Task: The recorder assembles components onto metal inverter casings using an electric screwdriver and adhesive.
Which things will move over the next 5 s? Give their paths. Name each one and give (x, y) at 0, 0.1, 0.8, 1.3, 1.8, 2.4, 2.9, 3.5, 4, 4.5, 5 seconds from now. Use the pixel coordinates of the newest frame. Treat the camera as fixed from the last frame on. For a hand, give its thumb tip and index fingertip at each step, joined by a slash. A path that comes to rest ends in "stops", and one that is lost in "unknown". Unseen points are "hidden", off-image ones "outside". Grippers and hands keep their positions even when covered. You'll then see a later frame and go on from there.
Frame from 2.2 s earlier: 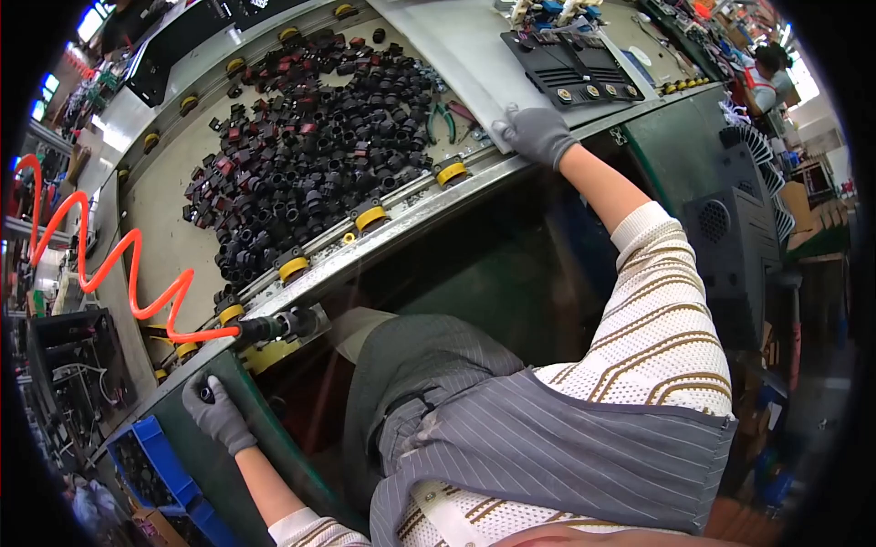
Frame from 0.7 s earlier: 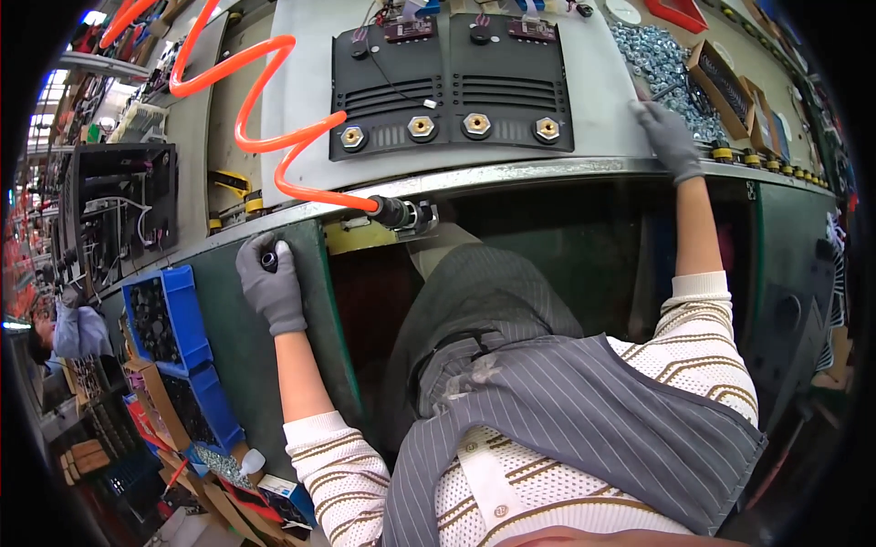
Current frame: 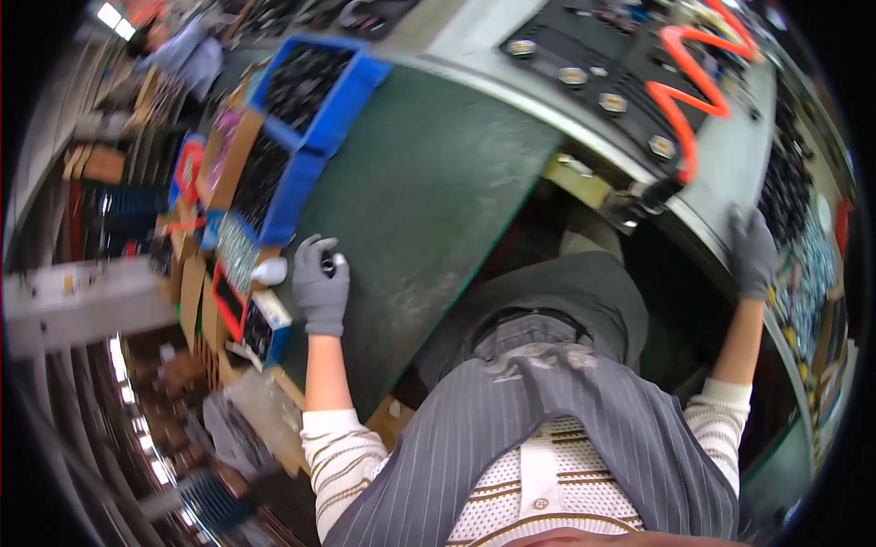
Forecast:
black plastic cable gland: (328, 264) (318, 285) (294, 303) stops
pink-sleeved metal busbar: hidden hidden hidden hidden hidden hidden hidden (227, 113) (397, 128) (479, 65) (544, 63)
pink-sleeved metal busbar: hidden hidden hidden hidden hidden hidden hidden (237, 119) (420, 142) stops
left hand: (335, 256)/(332, 240) (322, 279)/(317, 268) (271, 273)/(248, 266) (220, 138)/(219, 141) (248, 107)/(226, 129) (202, 133)/(206, 133) (235, 134)/(226, 149) (244, 112)/(242, 117) (379, 149)/(385, 121) (463, 52)/(460, 27) (544, 38)/(539, 33)
right hand: (739, 209)/(752, 211) (742, 201)/(759, 191) (738, 174)/(741, 157) (742, 181)/(748, 169) (746, 189)/(749, 176) (743, 189)/(746, 174) (744, 189)/(746, 176) (750, 192)/(755, 176) (752, 183)/(744, 166) (696, 122)/(684, 96) (596, 63)/(577, 46)

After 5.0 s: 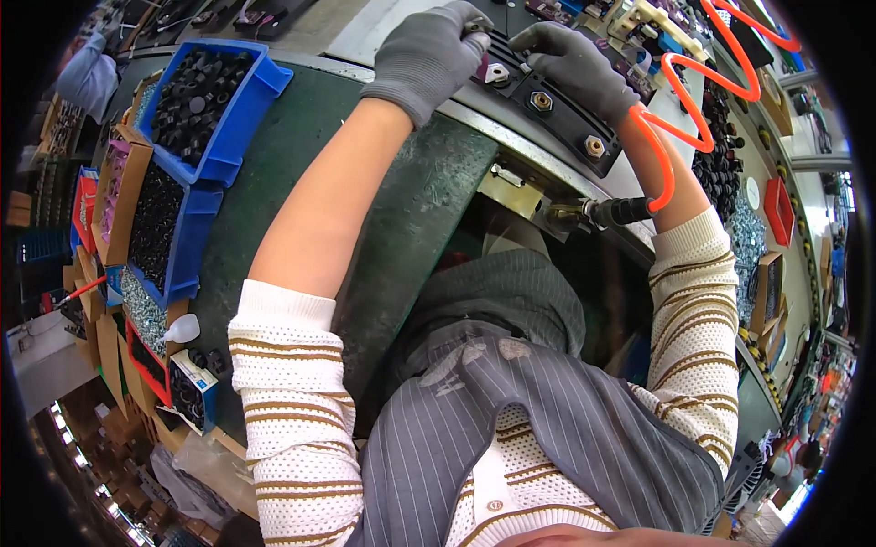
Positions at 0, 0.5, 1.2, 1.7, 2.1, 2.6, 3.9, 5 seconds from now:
pink-sleeved metal busbar: (483, 63) hidden hidden (474, 65) (479, 54) (491, 42) stops
pink-sleeved metal busbar: (330, 161) (330, 161) (330, 161) (330, 161) (330, 161) (330, 161) hidden (603, 119)
left hand: (483, 34)/(476, 27) (496, 27)/(491, 13) (495, 22)/(494, 9) (484, 17)/(481, 1) (313, 104)/(307, 75) (309, 194)/(288, 173) (610, 128)/(599, 105) (575, 101)/(569, 56)
right hand: (531, 60)/(511, 41) (501, 76)/(493, 58) (496, 61)/(497, 48) (495, 60)/(508, 49) (488, 67)/(495, 65) (499, 63)/(519, 58) (605, 150)/(597, 132) (579, 141)/(599, 128)

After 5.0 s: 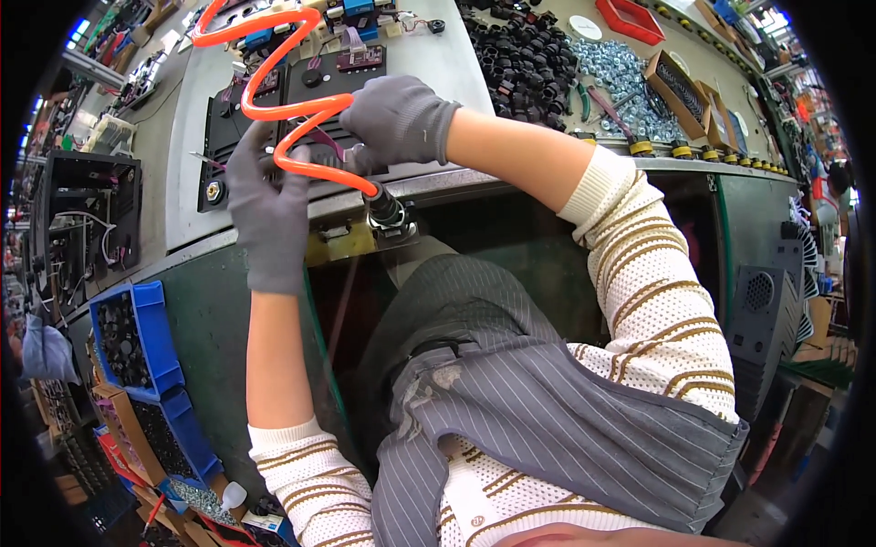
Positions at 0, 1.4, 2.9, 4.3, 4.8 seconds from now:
pink-sleeved metal busbar: (326, 139) (341, 127) stops
dark grey vented metal casing: hidden hidden hidden (774, 312) (758, 296)
left hand: (300, 149)/(269, 122) (248, 243)/(235, 235) (234, 279)/(222, 266) (225, 253)/(212, 239) (218, 249)/(203, 241)
right hand: (352, 159)/(364, 130) (450, 70)/(437, 69) (532, 14)/(550, 7) (741, 171)/(762, 168) (778, 259)/(784, 264)

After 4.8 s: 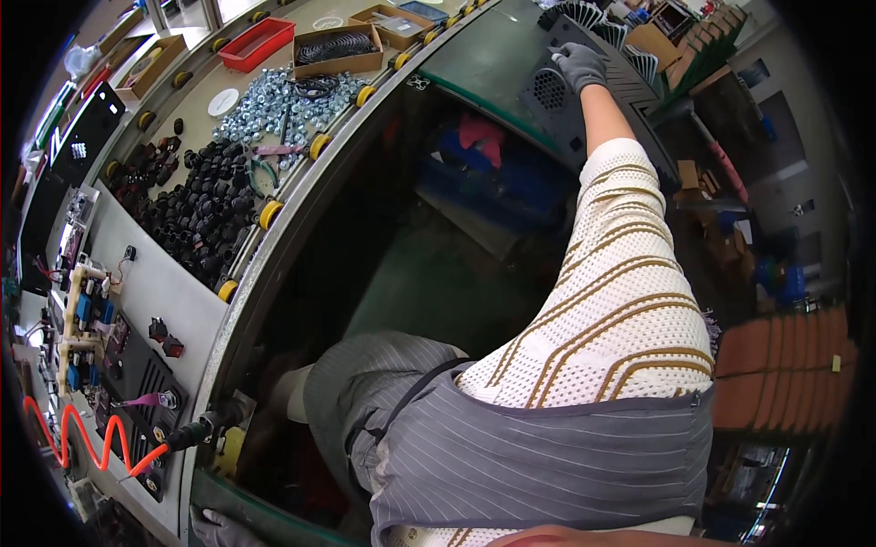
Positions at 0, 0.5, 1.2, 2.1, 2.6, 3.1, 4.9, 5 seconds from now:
dark grey vented metal casing: (564, 103) (545, 96) (523, 100) (214, 304) outside (241, 507) (243, 489) (243, 489)
dark grey vented metal casing: hidden hidden hidden hidden outside outside (325, 533) (325, 533)
left hand: (199, 509)/(188, 512) (205, 512)/(192, 513) (206, 511)/(193, 508) (211, 529)/(191, 521) outside outside (382, 531)/(355, 537) (381, 531)/(354, 537)
right hand: (551, 53)/(563, 49) (523, 69)/(545, 59) (498, 61)/(523, 52) (345, 318)/(297, 281) (379, 528)/(318, 530) (208, 482)/(223, 476) outside outside

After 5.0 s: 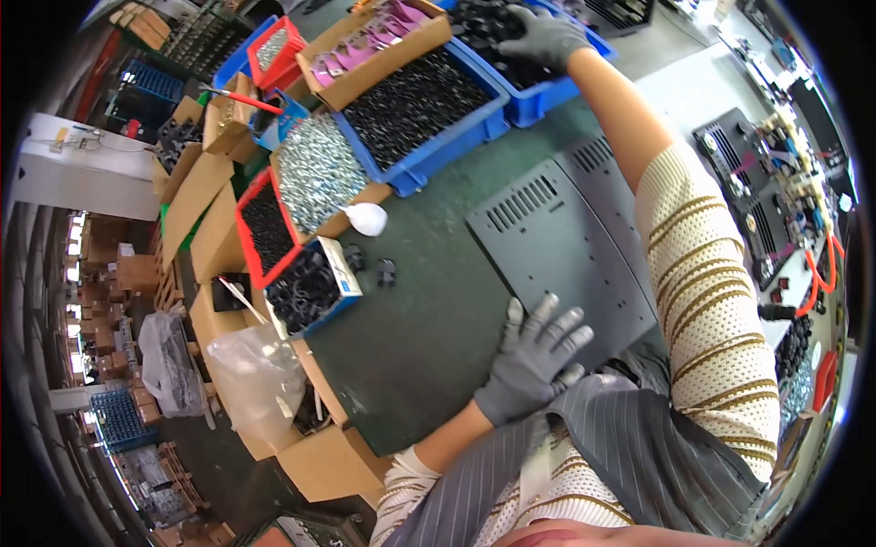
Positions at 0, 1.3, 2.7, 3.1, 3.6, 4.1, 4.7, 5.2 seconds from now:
handful of black rubber feet: hidden (542, 85) (603, 207) (584, 218) stops
pneumatic screwdriver with orange hose: (775, 313) (775, 313) (775, 313) (775, 313) (775, 313) (775, 313) (775, 313) (751, 307)
left hand: (581, 370)/(584, 333) (576, 359)/(580, 319) (587, 231)/(577, 195) (585, 244)/(583, 204) (594, 240)/(582, 200) (308, 190)/(301, 171) (324, 132)/(307, 124) (281, 141)/(287, 134)
right hand: (505, 46)/(515, 6) (527, 102)/(522, 85) (639, 225)/(643, 188) (630, 196)/(630, 171) (546, 7)/(540, 15) (720, 224)/(696, 216) (723, 330)/(720, 335) (739, 313)/(740, 291)

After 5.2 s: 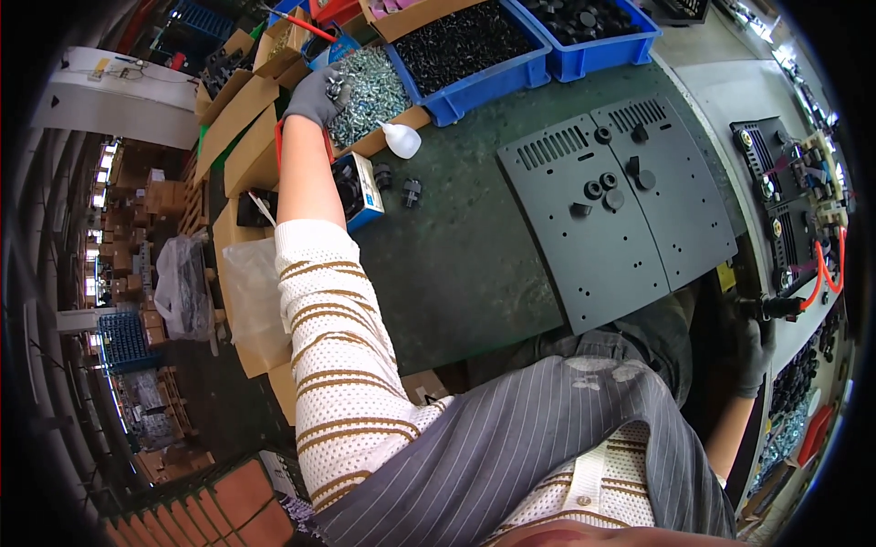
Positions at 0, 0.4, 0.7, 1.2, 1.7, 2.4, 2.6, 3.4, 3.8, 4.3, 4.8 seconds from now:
handful of silver screws: (337, 90) (324, 90) (326, 86) (311, 115) (420, 237) (550, 289) (557, 295) (597, 313) hidden hidden hidden
pneumatic screwdriver with orange hose: (766, 309) (770, 312) (767, 322) (796, 326) (760, 281) (703, 258) (701, 295) (715, 253) (730, 209) (665, 147) (541, 74)
left hand: (331, 69)/(338, 64) (317, 71)/(323, 68) (318, 69)/(323, 64) (301, 95)/(310, 81) (399, 207)/(421, 196) (547, 249)/(572, 251) (557, 253)/(583, 257) (615, 266)/(632, 281) (579, 227)/(582, 218) (571, 195)/(566, 167) (521, 168)/(508, 148)
right hand: (753, 323)/(757, 301) (772, 319)/(761, 299) (751, 321)/(754, 298) (770, 322)/(787, 301) (816, 251)/(785, 186) (770, 270)/(749, 155) (750, 316)/(734, 224) (754, 216)/(722, 159) (764, 169)/(731, 147) (676, 108)/(633, 108) (515, 69)/(523, 39)

